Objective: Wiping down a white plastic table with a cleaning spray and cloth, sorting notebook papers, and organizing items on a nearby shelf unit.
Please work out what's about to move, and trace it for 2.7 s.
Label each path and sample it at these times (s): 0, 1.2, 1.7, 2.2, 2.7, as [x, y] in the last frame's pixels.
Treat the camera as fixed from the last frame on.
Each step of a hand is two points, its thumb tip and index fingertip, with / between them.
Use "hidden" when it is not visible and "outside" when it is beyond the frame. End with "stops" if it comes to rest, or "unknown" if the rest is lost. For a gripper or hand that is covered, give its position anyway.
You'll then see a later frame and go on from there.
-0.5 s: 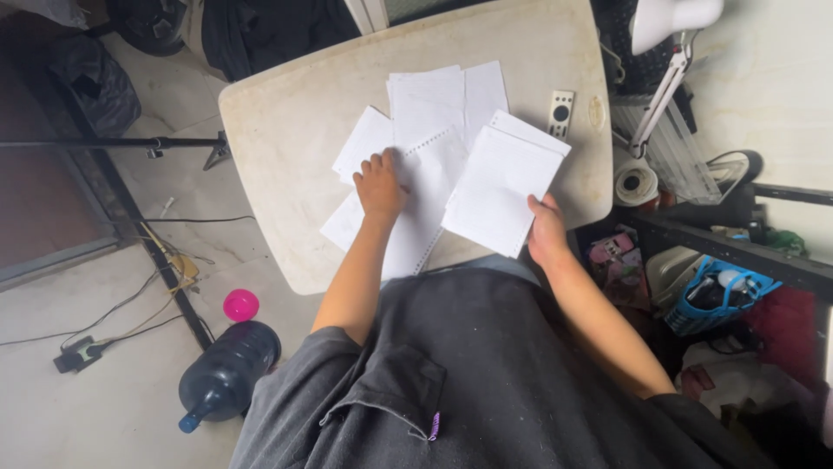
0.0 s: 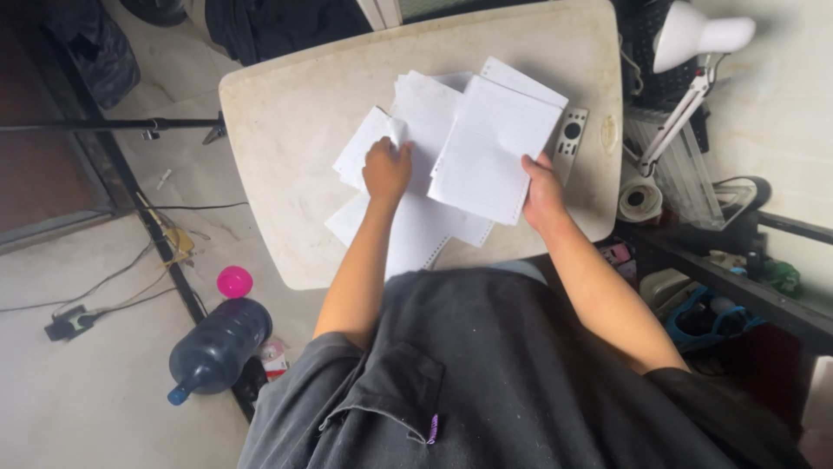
stack of white notebook papers: [497, 143] [479, 140] [489, 173] [507, 209] [513, 214]
white perforated notebook sheet: [422, 150] [466, 151] [479, 182] hidden hidden
loose white notebook sheet: [355, 221] [355, 221] [355, 221] [401, 224] [405, 227]
left hand: [412, 145]/[396, 145] [445, 153]/[438, 140] [449, 192]/[450, 179] [395, 222]/[364, 184] [396, 229]/[360, 190]
right hand: [523, 157]/[517, 144] [477, 163]/[485, 149] [505, 194]/[503, 177] [518, 218]/[522, 203] [521, 234]/[525, 218]

